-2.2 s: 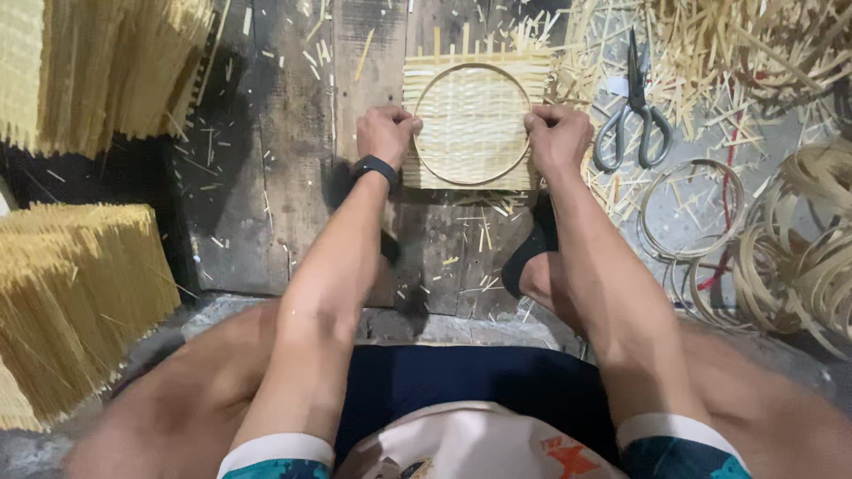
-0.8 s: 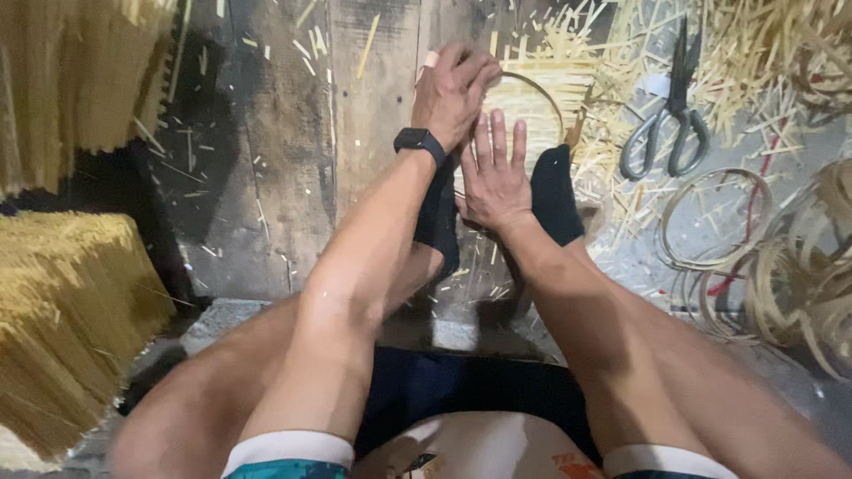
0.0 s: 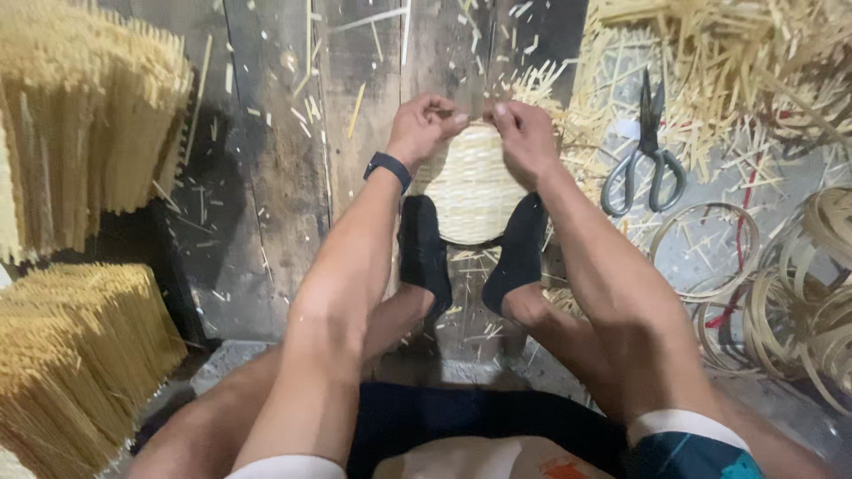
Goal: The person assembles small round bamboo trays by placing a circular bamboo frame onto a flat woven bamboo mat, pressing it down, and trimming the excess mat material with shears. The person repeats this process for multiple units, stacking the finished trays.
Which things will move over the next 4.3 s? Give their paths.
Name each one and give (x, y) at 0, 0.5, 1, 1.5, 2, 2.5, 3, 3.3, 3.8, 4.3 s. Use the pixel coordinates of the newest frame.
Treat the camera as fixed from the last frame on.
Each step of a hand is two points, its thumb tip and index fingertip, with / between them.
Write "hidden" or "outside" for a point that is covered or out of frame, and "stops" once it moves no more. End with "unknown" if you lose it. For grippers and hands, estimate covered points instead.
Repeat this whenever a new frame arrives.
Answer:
woven bamboo mat: (475, 182) (464, 179) (480, 173) (497, 189) hidden hidden hidden hidden hidden hidden
thin bamboo ring frame: (475, 182) (464, 178) (480, 174) (495, 188) hidden hidden hidden hidden hidden hidden
round dark wooden mold: hidden hidden hidden (498, 182) (497, 190) (516, 192) (506, 149) (514, 162) (515, 170) (510, 172)
large metal shears: (647, 146) (647, 146) (647, 146) (647, 146) (647, 146) (647, 146) (627, 202) (597, 188) (592, 163) (589, 161)
left hand: (465, 119)/(455, 107) (421, 151)/(420, 166) (436, 162)/(436, 159) (474, 239)/(481, 230) (400, 186)/(402, 182) (498, 227)/(502, 165) (534, 176)/(488, 117) (543, 192)/(498, 128) (528, 206)/(514, 131) (505, 220)/(529, 146)
right hand: (497, 105)/(488, 114) (423, 134)/(466, 141) (555, 84)/(566, 75) (578, 222)/(601, 177) (479, 230)/(471, 172) (578, 181)/(607, 152) (604, 234)/(619, 227) (582, 209)/(615, 190) (590, 184)/(625, 174) (592, 183)/(619, 177)

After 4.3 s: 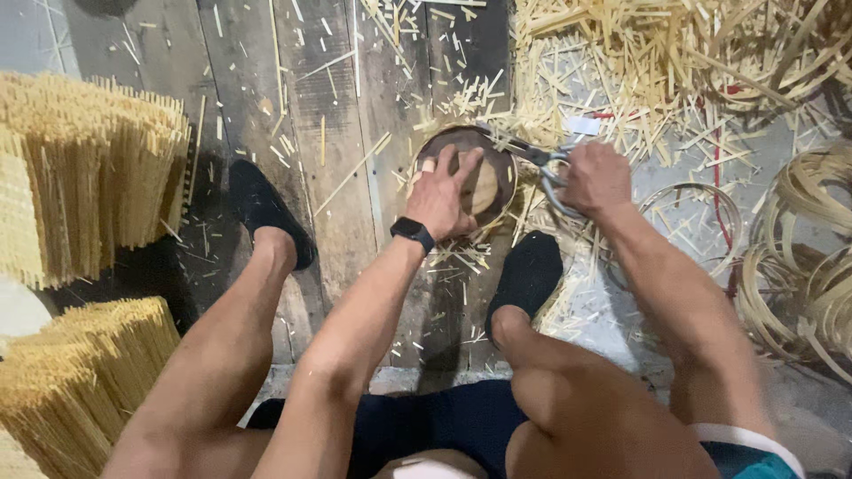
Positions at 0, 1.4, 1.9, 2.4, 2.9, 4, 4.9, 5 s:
round dark wooden mold: (465, 178) (458, 186) (463, 186) (458, 191) (460, 188) (459, 191) (464, 199) (464, 199)
large metal shears: (541, 157) (532, 155) (528, 154) (518, 155) (532, 173) (531, 160) (616, 126) (616, 126)
left hand: (468, 225)/(477, 152) (461, 230)/(473, 160) (477, 224)/(461, 154) (465, 228)/(479, 164) (487, 213)/(446, 153) (483, 225)/(459, 153) (471, 154)/(464, 139) (480, 156)/(475, 143)
right hand: (556, 178)/(583, 168) (553, 175)/(578, 158) (564, 167)/(573, 151) (543, 174)/(567, 158) (547, 194)/(573, 179) (554, 173)/(572, 155) (510, 192)/(519, 188) (508, 190)/(516, 193)

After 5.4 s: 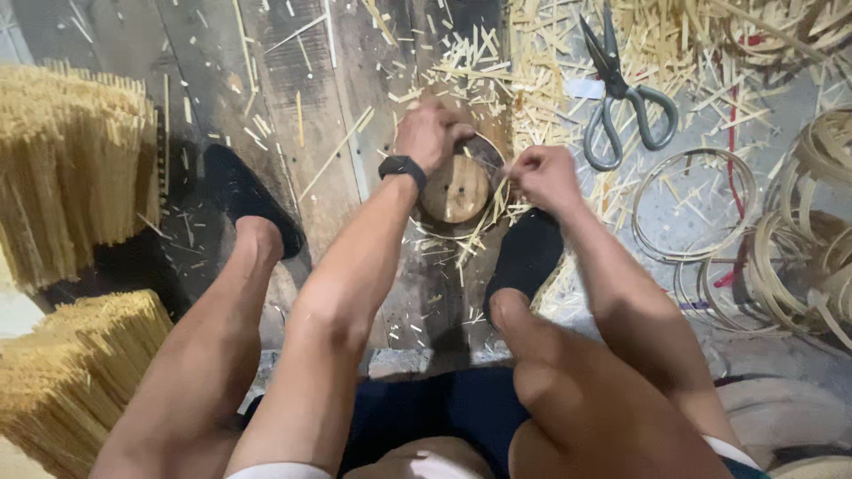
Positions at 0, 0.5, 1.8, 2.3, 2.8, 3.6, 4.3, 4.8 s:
woven bamboo mat: hidden hidden hidden (435, 174) (393, 175) outside hidden hidden
thin bamboo ring frame: (457, 180) (457, 191) (456, 189) (435, 174) (393, 175) outside hidden hidden
round dark wooden mold: (455, 182) (459, 191) (462, 186) (466, 175) (490, 189) (527, 172) (437, 139) (440, 133)
left hand: (467, 125)/(460, 120) (411, 174)/(403, 170) (444, 227)/(445, 232) (434, 195)/(413, 176) (343, 155)/(357, 169) (329, 95)/(341, 84) (133, 134)/(39, 111) outside
right hand: (514, 167)/(517, 171) (502, 188)/(509, 184) (508, 192)/(519, 188) (451, 200)/(482, 154) (518, 201)/(503, 170) (557, 183)/(533, 160) (481, 173)/(481, 186) (496, 173)/(493, 177)

